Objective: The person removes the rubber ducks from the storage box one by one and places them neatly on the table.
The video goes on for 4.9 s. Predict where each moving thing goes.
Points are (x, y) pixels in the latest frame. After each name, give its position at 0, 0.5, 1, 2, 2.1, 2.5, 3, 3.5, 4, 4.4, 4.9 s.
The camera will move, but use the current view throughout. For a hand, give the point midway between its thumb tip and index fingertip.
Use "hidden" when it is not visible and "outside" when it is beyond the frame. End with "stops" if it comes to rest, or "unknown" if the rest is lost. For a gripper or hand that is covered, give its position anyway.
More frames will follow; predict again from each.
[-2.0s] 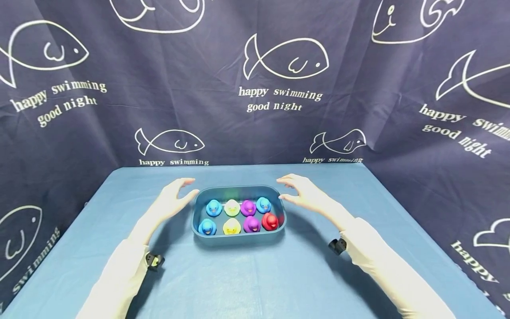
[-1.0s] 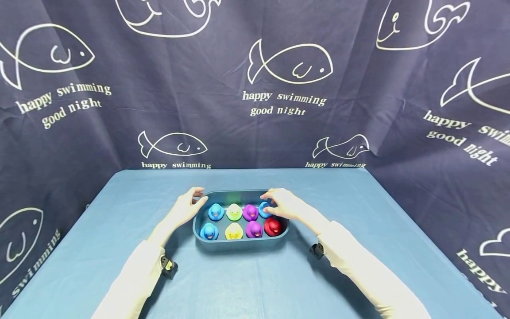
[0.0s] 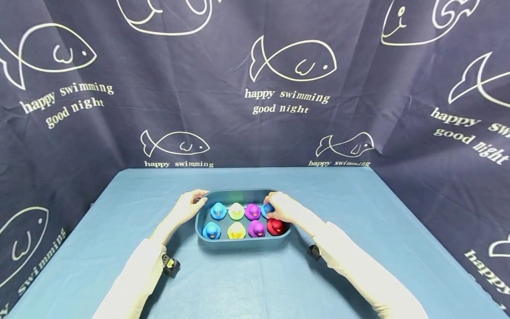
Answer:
blue rubber duck: (267, 210) (266, 207) (268, 203) (289, 192) (291, 193) (295, 199) (293, 206) stops
right hand: (271, 212) (268, 208) (271, 204) (293, 192) (295, 193) (302, 199) (299, 206) (299, 207) (299, 204) (292, 196) (275, 197)

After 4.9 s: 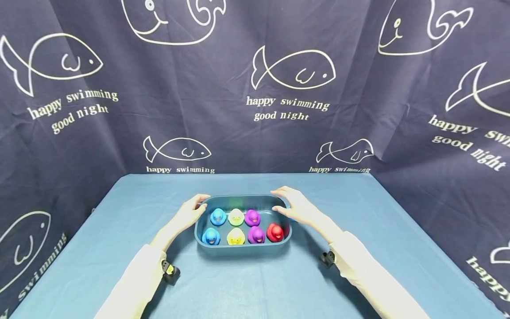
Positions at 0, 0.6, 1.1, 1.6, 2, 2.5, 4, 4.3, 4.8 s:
purple rubber duck: (253, 218) (253, 218) (253, 218) (253, 217) (254, 218) (255, 216) (276, 206) (281, 204) (290, 202)
right hand: (276, 202) (260, 210) (256, 216) (257, 218) (258, 219) (259, 215) (280, 206) (287, 204) (296, 202)

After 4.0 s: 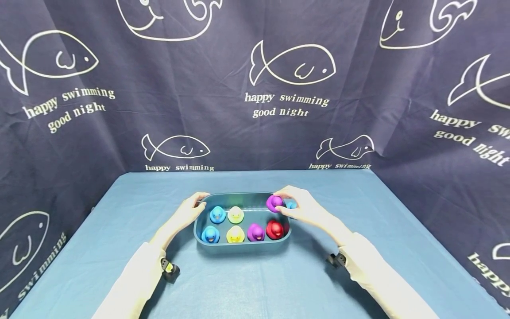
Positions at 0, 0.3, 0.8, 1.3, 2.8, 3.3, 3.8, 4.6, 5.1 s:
purple rubber duck: (275, 204) (281, 202) (289, 200) (298, 201) (308, 208) stops
right hand: (280, 204) (286, 202) (296, 200) (305, 201) (316, 208) (316, 209) (311, 201) (283, 200) (265, 205)

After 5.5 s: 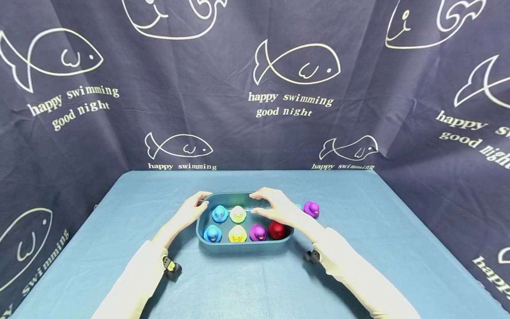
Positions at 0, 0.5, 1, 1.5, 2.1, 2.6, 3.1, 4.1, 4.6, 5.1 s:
light green rubber duck: (237, 214) (237, 214) (238, 215) (238, 214) (240, 216) (241, 216) (241, 216) (252, 210) (261, 207) (270, 205)
right hand: (256, 206) (247, 208) (240, 213) (240, 217) (242, 216) (243, 217) (243, 218) (257, 211) (266, 208) (274, 206)

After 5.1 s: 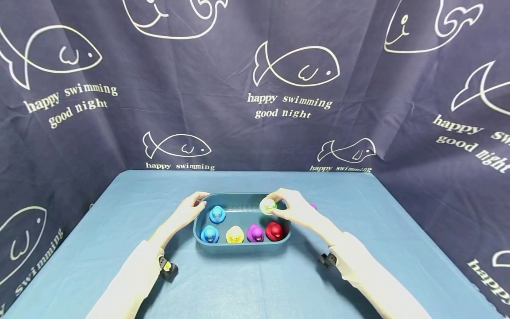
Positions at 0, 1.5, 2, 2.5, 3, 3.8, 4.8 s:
light green rubber duck: (268, 206) (298, 202) (307, 203) (315, 204) (322, 204) (326, 209) (326, 211)
right hand: (272, 207) (305, 202) (315, 203) (322, 203) (330, 204) (334, 208) (333, 210)

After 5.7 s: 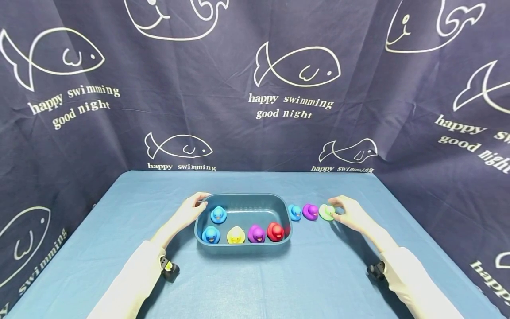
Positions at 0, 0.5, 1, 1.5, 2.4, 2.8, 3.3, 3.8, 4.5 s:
right hand: (336, 208) (331, 201) (316, 199) (302, 200) (275, 203) (265, 204) (253, 205) (235, 208) (218, 217)

